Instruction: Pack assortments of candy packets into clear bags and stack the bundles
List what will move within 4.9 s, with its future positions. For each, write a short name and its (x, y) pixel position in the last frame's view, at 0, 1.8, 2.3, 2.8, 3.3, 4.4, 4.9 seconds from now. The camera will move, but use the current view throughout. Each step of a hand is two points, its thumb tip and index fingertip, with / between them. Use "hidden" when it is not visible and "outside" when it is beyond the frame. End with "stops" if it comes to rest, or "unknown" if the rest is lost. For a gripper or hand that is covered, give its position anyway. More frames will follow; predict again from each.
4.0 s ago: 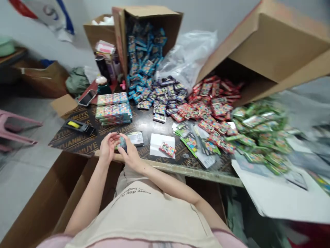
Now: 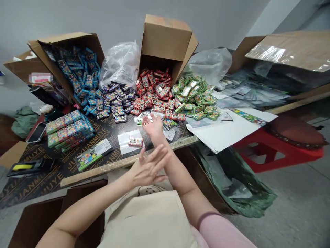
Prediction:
clear bag with printed green and black backing: (95, 154) (95, 154) (95, 154) (99, 142) (110, 148) (110, 152) (114, 147)
red candy packet: (136, 143) (136, 143) (136, 143) (136, 143) (136, 143) (145, 137) (134, 138)
right hand: (158, 115)/(152, 114) (128, 136)/(121, 143) (140, 134)/(141, 131) (119, 151)/(120, 137) (117, 157)/(119, 141) (150, 141)/(140, 129) (135, 143)/(126, 131)

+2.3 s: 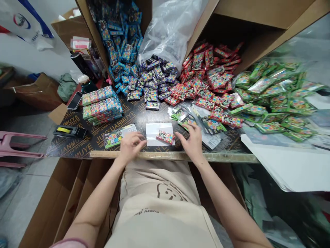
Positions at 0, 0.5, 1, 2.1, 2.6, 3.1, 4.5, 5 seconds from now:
clear bag with printed green and black backing: (119, 136) (129, 131) (141, 142) (136, 142) (142, 140) (150, 139) (136, 144) (137, 144)
red candy packet: (165, 137) (165, 137) (165, 137) (177, 135) (168, 135) hidden hidden hidden
left hand: (147, 143)/(146, 142) (137, 137)/(122, 119) (146, 146)/(135, 131) (139, 148)/(140, 130) (149, 146)/(149, 124) (156, 146)/(155, 127) (146, 150)/(139, 130) (146, 150)/(138, 130)
right hand: (175, 132)/(177, 128) (149, 148)/(152, 130) (147, 154)/(151, 135) (183, 142)/(174, 125) (169, 143)/(163, 126) (164, 152)/(163, 131) (180, 145)/(181, 129) (190, 146)/(178, 130)

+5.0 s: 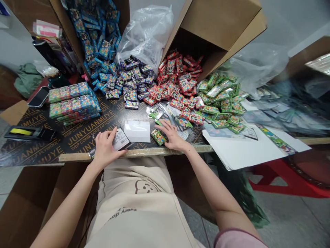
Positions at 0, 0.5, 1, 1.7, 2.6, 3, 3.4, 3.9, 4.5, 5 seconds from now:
clear bag with printed green and black backing: (115, 142) (122, 146) (123, 140) (134, 132) (136, 133) (137, 133) (143, 154) (135, 159) (136, 158) (127, 147)
red candy packet: hidden hidden hidden hidden hidden hidden hidden (134, 154) (135, 152) (129, 144)
green candy packet: (158, 136) (149, 135) (136, 132) hidden hidden hidden (143, 157) (144, 165) (145, 165) (141, 148)
blue candy packet: hidden hidden hidden hidden hidden hidden hidden (119, 140) (119, 142) (107, 142)
left hand: (125, 147)/(117, 128) (128, 152)/(127, 132) (133, 148)/(127, 123) (123, 114)/(127, 118) (133, 117)/(133, 118) (137, 123)/(134, 115) (136, 153)/(139, 149) (123, 161)/(129, 162) (125, 159)/(128, 163) (123, 153)/(128, 154)
right hand: (165, 141)/(155, 126) (148, 146)/(147, 124) (139, 143)/(140, 119) (143, 110)/(143, 107) (140, 116)/(142, 116) (144, 118)/(145, 118) (160, 154)/(155, 154) (172, 171)/(164, 167) (171, 167)/(164, 165) (157, 150)/(159, 150)

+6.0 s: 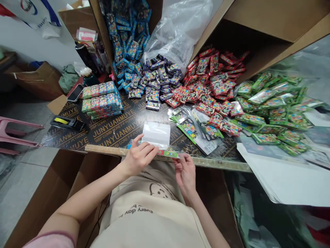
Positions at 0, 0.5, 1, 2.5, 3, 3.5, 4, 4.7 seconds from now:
clear bag with printed green and black backing: (161, 152) (155, 150) (152, 144) (170, 135) (172, 133) (176, 133) (192, 131) (181, 134)
blue candy packet: hidden hidden hidden hidden hidden (150, 133) (152, 133) (139, 119)
left hand: (154, 151)/(161, 150) (152, 143)/(154, 142) (156, 137)/(156, 135) (145, 140)/(149, 141) (151, 139)/(152, 135) (154, 139)/(156, 136) (149, 137)/(147, 135) (158, 109)/(164, 103)
right hand: (179, 154)/(181, 156) (171, 153)/(172, 147) (167, 141)/(177, 129) (190, 128)/(189, 125) (199, 128)/(198, 129) (201, 127)/(202, 129) (210, 130)/(209, 132) (187, 137)/(198, 124)

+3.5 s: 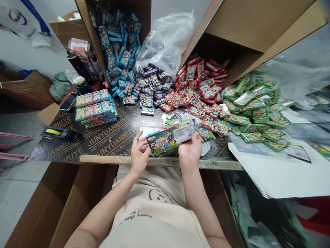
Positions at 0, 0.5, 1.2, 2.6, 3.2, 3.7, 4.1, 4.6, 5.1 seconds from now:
clear bag with printed green and black backing: (171, 138) (186, 134) (176, 138) (167, 145) stops
blue candy packet: (146, 141) (149, 141) (135, 127) stops
purple candy packet: (147, 111) (147, 111) hidden (144, 144) (146, 146) (144, 146) (144, 142) (147, 146) (147, 147)
left hand: (151, 145)/(153, 142) (146, 143)/(143, 141) (152, 114)/(158, 108) (147, 152)/(146, 136) (146, 155)/(150, 138) (146, 154)/(150, 139) (147, 150)/(145, 135) (148, 155)/(149, 138) (146, 155)/(151, 139)
right hand: (194, 131)/(195, 132) (203, 133)/(202, 135) (182, 141)/(191, 128) (159, 153)/(157, 135) (159, 154)/(156, 137) (159, 154)/(156, 138) stops

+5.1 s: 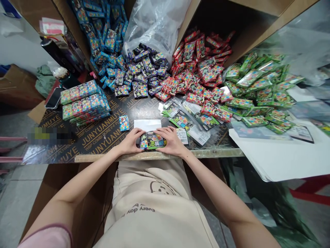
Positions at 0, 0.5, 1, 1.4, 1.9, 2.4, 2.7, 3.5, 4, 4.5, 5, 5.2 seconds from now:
clear bag with printed green and black backing: (165, 138) (165, 138) (165, 138) (165, 139) (164, 139) (165, 138) (165, 137) (165, 138) (169, 138) (139, 126) (150, 125) (146, 130)
blue candy packet: (124, 123) (124, 123) (123, 124) (142, 139) (144, 142) (147, 137) (149, 140) (149, 150) hidden hidden hidden hidden
left hand: (143, 149)/(148, 132) (147, 140)/(144, 128) (125, 131)/(124, 115) (144, 148)/(141, 132) (145, 149)/(147, 133) (146, 142)/(145, 129) (151, 143)/(143, 127) (149, 143)/(147, 130) (150, 139)/(149, 129) (127, 124)/(126, 123) (131, 124)/(127, 118) (131, 107)/(140, 108)
right hand: (157, 148)/(153, 133) (156, 146)/(153, 132) (156, 146)/(153, 131) (156, 147)/(153, 131) (157, 148)/(153, 132) (157, 146)/(154, 131) (156, 146)/(154, 130) (157, 145)/(154, 130) (155, 144)/(156, 125) (144, 130)/(153, 112) (161, 112)/(163, 107) (155, 106)/(150, 106)

